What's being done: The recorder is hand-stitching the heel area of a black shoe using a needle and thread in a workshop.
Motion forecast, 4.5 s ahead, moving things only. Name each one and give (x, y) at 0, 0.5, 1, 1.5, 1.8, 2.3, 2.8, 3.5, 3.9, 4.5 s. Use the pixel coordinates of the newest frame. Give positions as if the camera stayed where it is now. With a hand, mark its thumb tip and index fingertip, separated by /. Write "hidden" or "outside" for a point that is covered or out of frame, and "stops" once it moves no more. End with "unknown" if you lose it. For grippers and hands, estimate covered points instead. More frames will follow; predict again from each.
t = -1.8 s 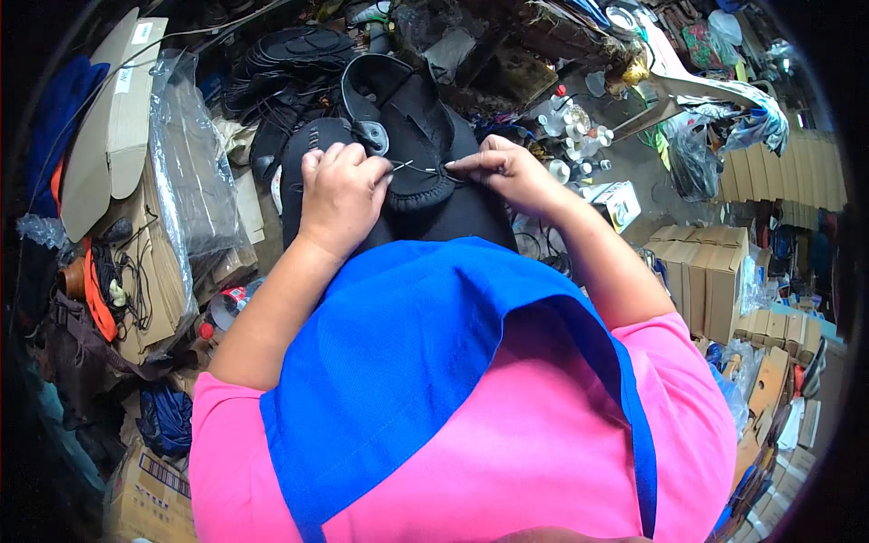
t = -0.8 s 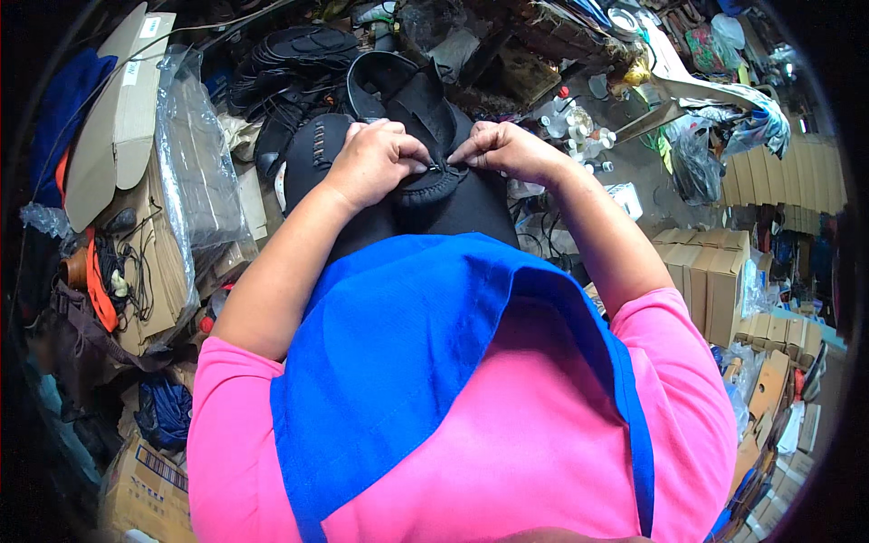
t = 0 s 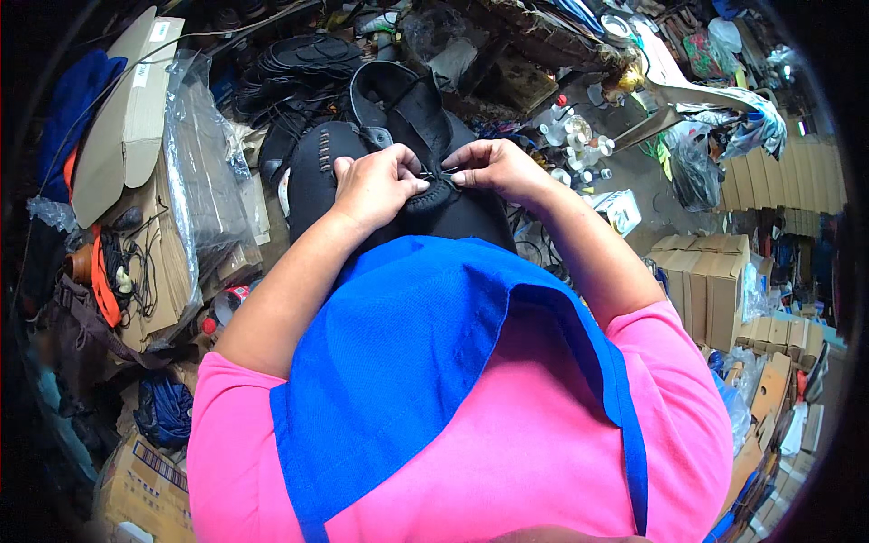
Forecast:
metal stitching needle: (428, 174) (447, 167) (466, 161) (461, 166) (459, 170) (455, 175) (487, 172) (526, 170) (457, 158) (443, 173)
metal stitching needle: (449, 170) (437, 170) (424, 171) (420, 176) (417, 179) (412, 184) (390, 165) (422, 152) (434, 148) hidden
black stitching thread: (439, 176) (440, 178) (445, 173) (462, 169) (449, 174) (435, 178) (448, 163) (416, 167) (446, 167) (439, 177)
left hand: (422, 186)/(414, 175) (420, 175)/(418, 168) (418, 169)/(415, 162) (418, 179)/(420, 173) (415, 180)/(419, 176) (375, 194)/(390, 187) (394, 165)/(390, 167) (287, 183)/(283, 164) (431, 167)/(440, 146) (424, 177)/(441, 167)
right hand: (452, 180)/(444, 167) (449, 175)/(452, 172) (476, 186)/(477, 182) (507, 125)/(514, 116) (480, 171)/(478, 164) (490, 178)/(479, 172) (479, 96)/(462, 101) (537, 180)/(529, 171) (477, 157)/(466, 148) (469, 180)/(456, 172)

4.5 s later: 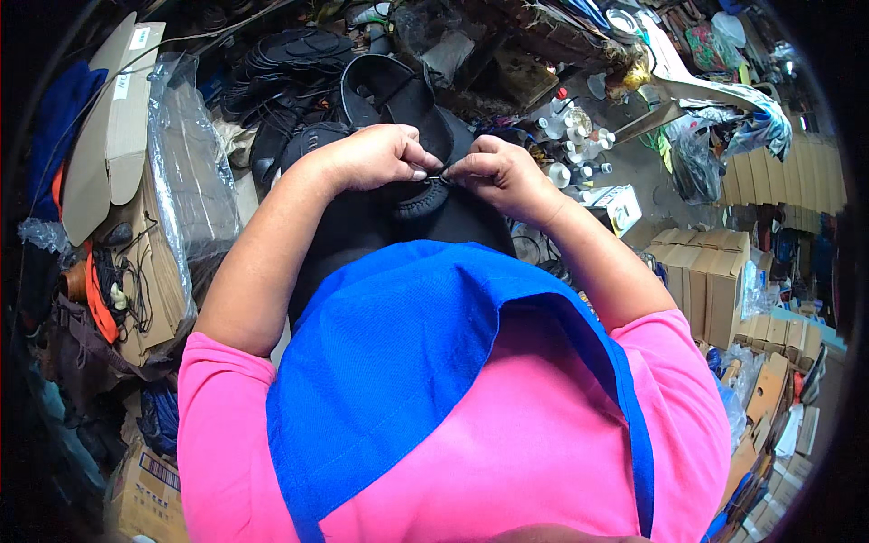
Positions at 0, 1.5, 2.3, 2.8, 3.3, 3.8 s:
black stitching thread: (434, 181) (406, 180) (438, 176) (410, 168) (386, 163) (388, 163)
left hand: (418, 181)/(437, 169) (289, 216)/(281, 215) (338, 136)/(324, 170) (237, 121)/(257, 143) (364, 120)/(338, 113) (355, 118)/(339, 106)
right hand: (466, 184)/(452, 176) (553, 133)/(531, 142) (481, 182)/(501, 191) (557, 155)/(528, 162) (430, 162)/(424, 123) (445, 165)/(464, 159)

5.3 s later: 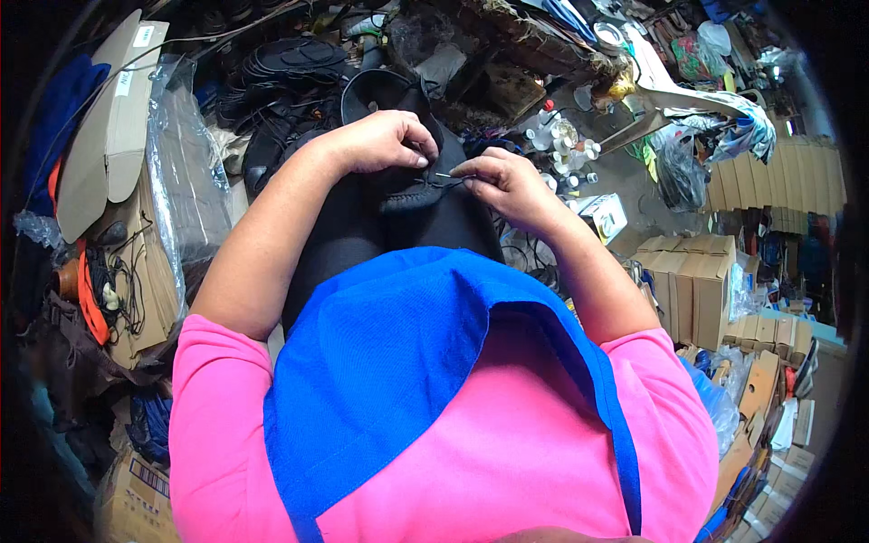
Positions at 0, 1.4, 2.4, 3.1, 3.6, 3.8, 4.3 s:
metal stitching needle: (414, 147) hidden (416, 183) stops
left hand: (419, 169)/(429, 159) (414, 178)/(430, 165) (393, 186)/(401, 177) (392, 184)/(402, 179) (405, 180)/(412, 173) stops
right hand: (470, 183)/(459, 173) (447, 183)/(440, 178) (459, 186)/(440, 178) (458, 185)/(442, 178) (456, 187)/(439, 179) stops

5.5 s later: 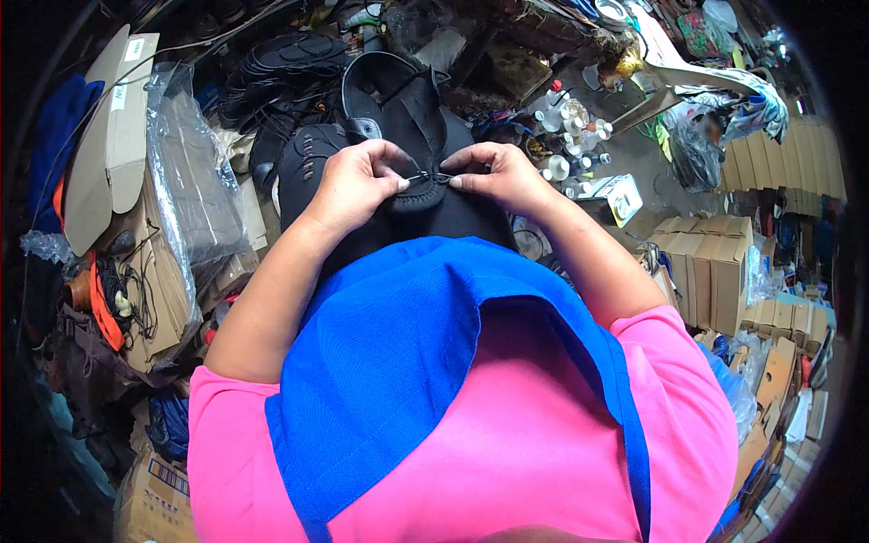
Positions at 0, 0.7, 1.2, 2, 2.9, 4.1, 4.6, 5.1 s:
black leather shoe: (402, 132) (404, 130) (400, 131) (397, 130) (394, 126) (384, 128) (387, 131) (380, 136)
metal stitching needle: (441, 175) (441, 174) (437, 175) (413, 172) hidden hidden hidden (260, 167)
metal stitching needle: (415, 176) (415, 175) (416, 177) (449, 163) hidden hidden hidden (501, 75)
black stitching thread: (428, 175) (422, 169) (426, 178) (431, 168) (428, 169) (421, 166) (410, 170) (417, 160)
left hand: (403, 185)/(407, 166) (392, 173)/(389, 144) (406, 187)/(405, 174) (398, 175)/(394, 166) (399, 178)/(408, 171) (375, 196)/(388, 186) (329, 207)/(344, 195) (248, 157)/(263, 159)
right hand: (453, 184)/(445, 168) (447, 184)/(443, 174) (444, 185)/(440, 173) (460, 171)/(465, 166) (463, 170)/(453, 166) (455, 152)/(453, 145) (479, 151)/(480, 148) (529, 46)/(507, 51)

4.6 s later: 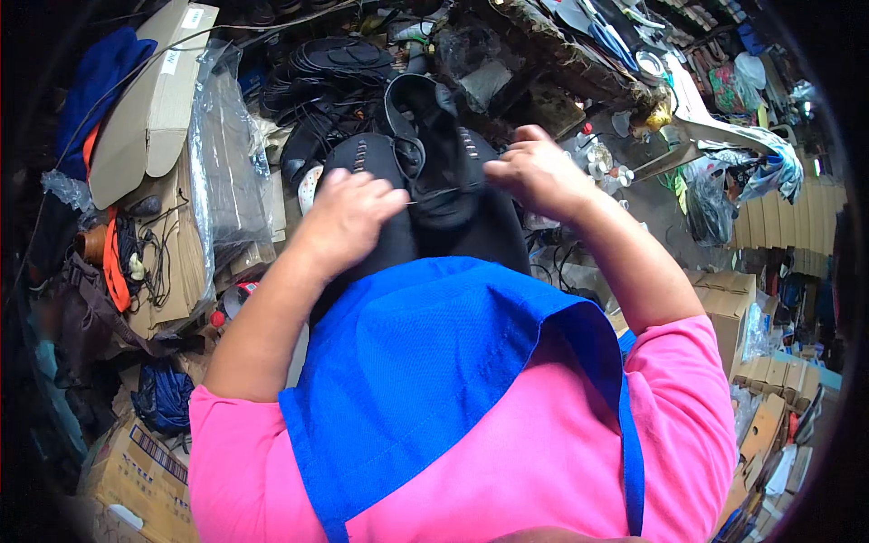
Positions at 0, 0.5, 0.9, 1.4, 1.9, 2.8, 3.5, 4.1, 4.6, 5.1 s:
metal stitching needle: hidden (319, 160) (399, 155) (454, 156) hidden hidden hidden hidden hidden hidden
metal stitching needle: hidden (545, 116) (513, 140) (480, 166) (474, 185) hidden hidden hidden hidden hidden
black stitching thread: (445, 190) (462, 183) (444, 184) (467, 185) (464, 191) (452, 195) (460, 185) (445, 179) (416, 172) (417, 183)
left hand: (363, 212)/(380, 203) (310, 149)/(323, 153) (149, 230)/(160, 222) (452, 176)/(457, 145) (455, 186)/(462, 175) (440, 183)/(444, 159) (356, 130)/(366, 157) (295, 116)/(306, 138) (404, 130)/(381, 126) (396, 133)/(379, 120)
right hand: (512, 183)/(513, 181) (575, 93)/(555, 94) (678, 173)/(672, 167) (498, 169)/(490, 160) (489, 191)/(481, 180) (485, 193)/(477, 188) (533, 182)/(531, 180) (584, 174)/(571, 166) (462, 172)/(463, 131) (473, 190)/(493, 184)

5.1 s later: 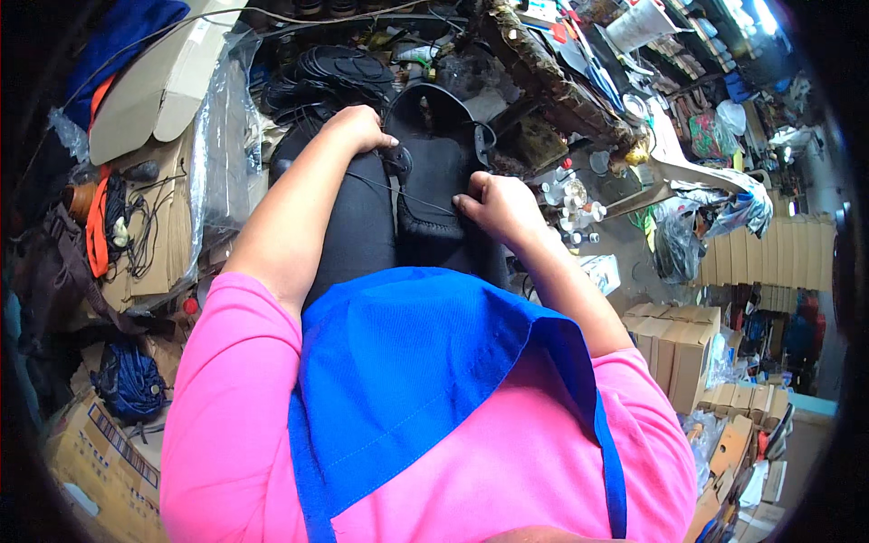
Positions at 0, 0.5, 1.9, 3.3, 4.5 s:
black stitching thread: (405, 195) (432, 219) (445, 216) (435, 210) (447, 214)
left hand: (390, 146)/(374, 132) (457, 204)/(464, 183) unknown
right hand: (459, 205)/(477, 202) (463, 225)/(485, 218) (487, 221)/(479, 210) (481, 234)/(464, 212) (480, 219)/(463, 211)

